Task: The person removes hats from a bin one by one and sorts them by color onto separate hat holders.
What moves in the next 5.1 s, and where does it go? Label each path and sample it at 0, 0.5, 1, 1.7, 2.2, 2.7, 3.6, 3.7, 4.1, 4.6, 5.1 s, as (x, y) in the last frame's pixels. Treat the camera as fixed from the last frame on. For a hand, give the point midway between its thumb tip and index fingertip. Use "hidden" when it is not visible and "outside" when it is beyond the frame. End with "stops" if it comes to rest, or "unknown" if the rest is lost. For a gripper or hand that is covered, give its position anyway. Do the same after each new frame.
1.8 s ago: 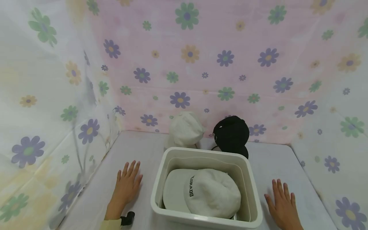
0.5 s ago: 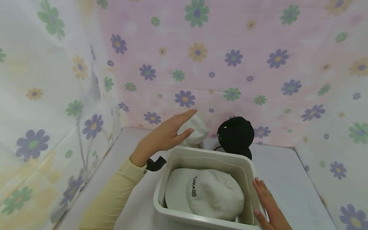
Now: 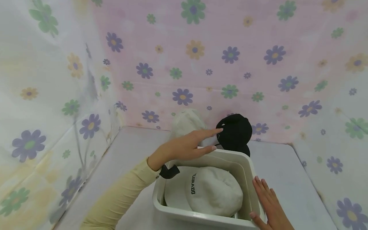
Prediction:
white Colorado baseball cap: (208, 190) (208, 190) (208, 190) (209, 195) (209, 196) (208, 195) (210, 191) (211, 191) (213, 188) (215, 185) (216, 165)
left hand: (215, 139) (226, 156) (230, 169) (227, 189) (222, 193) (226, 189) (226, 179) (225, 177) (225, 175) (224, 167) (219, 143)

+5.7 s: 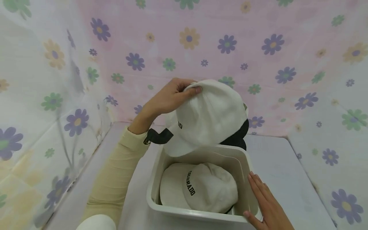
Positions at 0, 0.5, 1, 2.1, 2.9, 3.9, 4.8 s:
white Colorado baseball cap: (206, 118) (183, 106) (186, 121) (185, 123) (185, 122) stops
left hand: (199, 93) (183, 84) (185, 105) (188, 109) (188, 104) (188, 105) (179, 103)

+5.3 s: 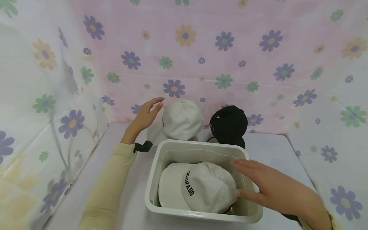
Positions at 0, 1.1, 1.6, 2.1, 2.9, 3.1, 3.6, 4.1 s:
left hand: (160, 102) (151, 124) (150, 128) (148, 132) (148, 130) (148, 129) (149, 128) (152, 127)
right hand: (228, 177) (190, 111) (190, 113) (191, 113) (192, 110) (193, 108) (188, 116) (191, 117)

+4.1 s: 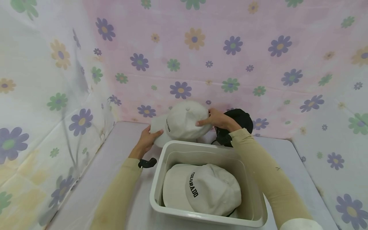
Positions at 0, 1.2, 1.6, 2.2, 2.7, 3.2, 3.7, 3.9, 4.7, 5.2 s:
white Colorado baseball cap: (183, 122) (186, 122) (187, 122) (185, 124) (186, 123) (186, 124) (193, 124) stops
left hand: (158, 128) (160, 129) (163, 132) (159, 131) (160, 136) (162, 141) (151, 135) (150, 129) (168, 110) (189, 114)
right hand: (197, 119) (196, 122) (196, 123) (195, 124) (194, 124) (196, 122) (206, 123) (216, 129) (243, 167) (241, 180)

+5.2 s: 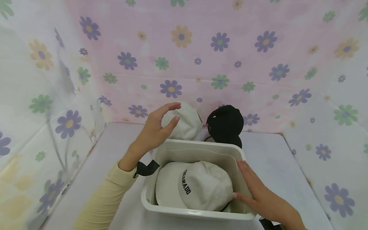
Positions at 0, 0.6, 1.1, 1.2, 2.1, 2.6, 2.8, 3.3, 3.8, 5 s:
left hand: (177, 111) (201, 125) (213, 137) (214, 141) (221, 163) (222, 175) (223, 180) (222, 187) (222, 181) (211, 168)
right hand: (231, 176) (232, 184) (234, 189) stops

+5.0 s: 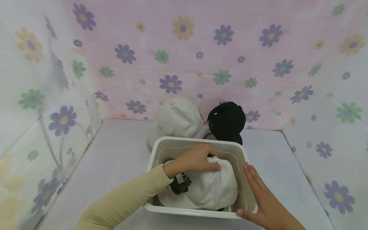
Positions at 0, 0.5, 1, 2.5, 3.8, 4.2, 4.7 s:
white Colorado baseball cap: (203, 184) (208, 179) (203, 184) (189, 129) (179, 117) stops
left hand: (214, 167) (219, 157) (213, 166) (187, 100) (181, 100) stops

